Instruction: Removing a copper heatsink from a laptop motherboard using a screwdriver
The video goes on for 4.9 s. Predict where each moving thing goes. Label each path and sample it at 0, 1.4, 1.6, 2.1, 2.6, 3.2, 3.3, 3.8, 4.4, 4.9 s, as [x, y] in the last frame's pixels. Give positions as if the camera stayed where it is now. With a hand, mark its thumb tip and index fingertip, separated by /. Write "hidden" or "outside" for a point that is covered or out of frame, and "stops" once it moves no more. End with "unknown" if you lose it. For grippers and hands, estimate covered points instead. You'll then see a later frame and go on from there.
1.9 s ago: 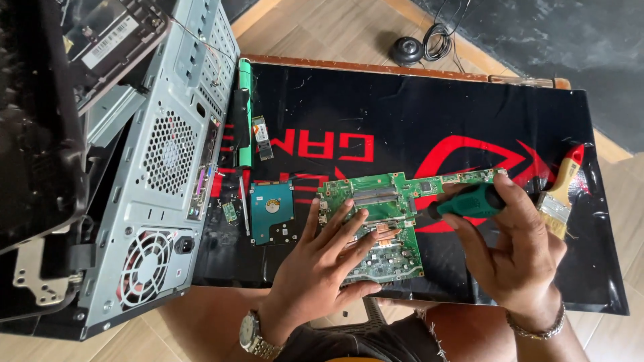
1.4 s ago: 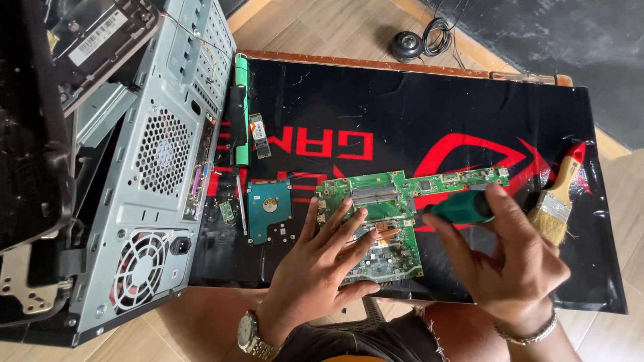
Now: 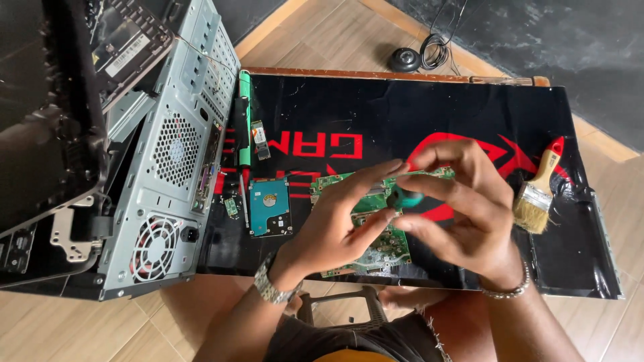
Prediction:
green and black screwdriver: [401, 199] [416, 164] [413, 164] [416, 166] [415, 167] [413, 164] [414, 163] [420, 163] [427, 152] [447, 113]
left hand: [396, 212]/[398, 164] [410, 195]/[410, 180] [409, 188]/[415, 180] [408, 188]/[412, 181] [406, 186]/[412, 180] [407, 184]/[414, 178] [408, 186]/[401, 181] [410, 190]/[417, 170] [410, 181]/[410, 160] [374, 146]/[387, 144]
right hand: [396, 222]/[404, 178] [415, 179]/[417, 136] [415, 184]/[415, 137] [419, 183]/[420, 137] [423, 181]/[421, 139] [435, 181]/[419, 143] [427, 174]/[420, 134] [425, 182]/[421, 129] [438, 167]/[438, 107] [469, 95]/[487, 58]

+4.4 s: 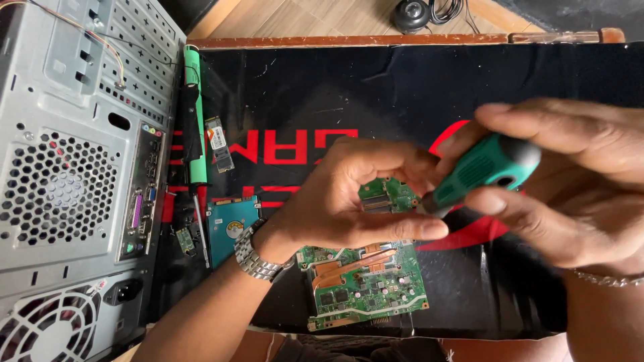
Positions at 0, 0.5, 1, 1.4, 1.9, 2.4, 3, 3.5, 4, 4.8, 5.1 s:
green and black screwdriver: [463, 181] [493, 108] [496, 97] [501, 98] [524, 129] [454, 212] [453, 213] [454, 211] [453, 209] [454, 237] [462, 251]
green laptop motherboard with copper heatsink: [369, 251] [369, 251] [369, 251] [369, 251] [369, 251] [367, 236] stops
left hand: [436, 238]/[434, 197] [375, 156]/[394, 151] [387, 163]/[381, 166] [369, 157]/[368, 163] [371, 275]/[390, 224] [375, 252]/[390, 210] [374, 251]/[391, 207] [374, 250]/[391, 208] [375, 251]/[390, 209] [394, 265]/[423, 230] [421, 288]/[469, 237]
right hand: [480, 204]/[486, 106] [539, 78]/[578, 6] [543, 66]/[581, 5] [537, 66]/outside [557, 119]/[589, 29] [458, 241]/[464, 157] [455, 242]/[463, 162] [459, 243]/[462, 160] [451, 238]/[463, 158] [459, 250]/[469, 186] [521, 231]/[489, 227]

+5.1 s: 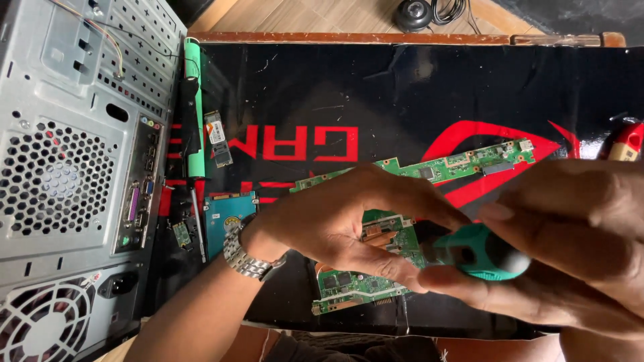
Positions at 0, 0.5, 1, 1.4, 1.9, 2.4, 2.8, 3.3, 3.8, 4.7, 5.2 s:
green and black screwdriver: [461, 249] [452, 264] [453, 259] [456, 238] [449, 235] [442, 229] [444, 221] [451, 224] [459, 227] [455, 205] [451, 193]
left hand: [419, 285]/[468, 235] [429, 281]/[465, 256] [433, 292]/[459, 242] [438, 283]/[449, 244] [446, 277]/[463, 236] [442, 273]/[466, 232] [438, 278]/[465, 218] [443, 264]/[475, 239] [452, 263]/[447, 237] [457, 250]/[439, 223] [452, 241]/[437, 225]
right hand: [520, 230]/[488, 226] [449, 290]/[445, 236] [466, 304]/[453, 248] [494, 309]/[461, 270] [475, 278]/[457, 228] [487, 251]/[457, 221] [468, 260]/[458, 212] [487, 246]/[469, 206] [503, 267]/[466, 206] [471, 218]/[453, 154] [460, 210]/[466, 128]

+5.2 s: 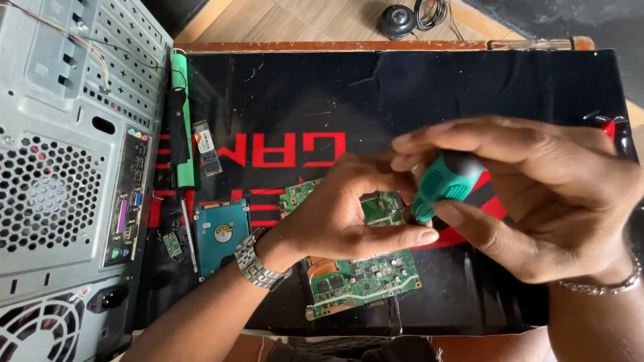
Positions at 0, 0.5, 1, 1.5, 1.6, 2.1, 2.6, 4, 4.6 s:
green and black screwdriver: [431, 193] [472, 170] [493, 137] [509, 101] [507, 101] [493, 103] [446, 176] [375, 258] [377, 296]
green laptop motherboard with copper heatsink: [361, 237] [361, 237] [361, 237] [361, 237] [361, 237] [361, 237] [361, 234] [354, 233] [345, 243]
left hand: [434, 240]/[420, 225] [405, 239]/[422, 222] [399, 229]/[392, 227] [359, 152]/[367, 148] [361, 158]/[371, 154] [355, 167]/[362, 153] [359, 195]/[341, 193] [341, 245]/[335, 209] [367, 318]/[371, 305]
right hand: [439, 210]/[440, 132] [489, 152]/[507, 79] [535, 95]/[567, 32] [526, 68]/[580, 13] [505, 71]/[560, 21] [478, 81]/[527, 35] [440, 203]/[494, 89] [372, 279]/[387, 238] outside/[350, 289]

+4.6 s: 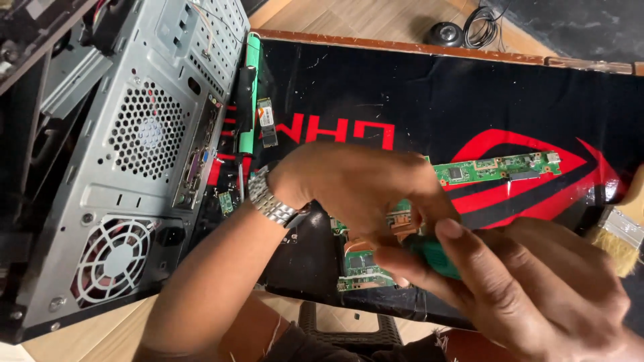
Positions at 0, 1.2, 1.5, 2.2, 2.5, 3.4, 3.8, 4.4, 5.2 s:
green and black screwdriver: [428, 251] [432, 216] [434, 228] [435, 225] [433, 222] [436, 220] [438, 221] [439, 217] [442, 213]
left hand: [411, 276]/[417, 264] [411, 245]/[419, 232] [411, 259]/[417, 237] [416, 258]/[420, 232] [422, 252]/[431, 235] [416, 258]/[420, 229] [418, 258]/[419, 224] [419, 258]/[427, 215] [421, 258]/[428, 220]
right hand: outside/[411, 233] [445, 231]/[429, 183] [427, 283]/[452, 214] [455, 255]/[476, 206] [466, 247]/[468, 195] [442, 268]/[482, 188] [450, 270]/[479, 198] [452, 257]/[482, 189] [452, 257]/[478, 171]

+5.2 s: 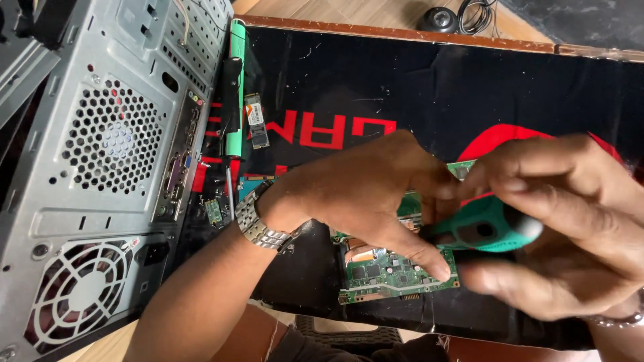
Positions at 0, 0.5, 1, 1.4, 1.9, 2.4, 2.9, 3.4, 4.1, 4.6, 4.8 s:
green and black screwdriver: [461, 229] [455, 220] [465, 210] [549, 151] [552, 144] [566, 131] [554, 132] [552, 133] [555, 133] [533, 144] [511, 160]
green laptop motherboard with copper heatsink: [396, 226] [396, 226] [396, 226] [396, 226] [396, 226] [396, 226] [396, 226] [396, 226] [396, 226] [401, 213] [407, 230]
left hand: [439, 283]/[443, 236] [441, 261]/[438, 252] [440, 284]/[421, 236] [368, 220]/[365, 236] [381, 222]/[377, 250] [370, 234]/[379, 238] [398, 231]/[388, 261] [380, 222]/[373, 247] [397, 136]/[390, 148] [384, 172]/[381, 161] [391, 190]/[384, 178]
right hand: [472, 278]/[507, 183] [498, 238]/[506, 168] [479, 229]/[517, 152] [625, 117]/outside [610, 125]/outside [624, 106]/outside [598, 106]/outside [574, 103]/[621, 39] [577, 102]/[634, 34] [534, 134]/[615, 54] [512, 159]/[569, 81]

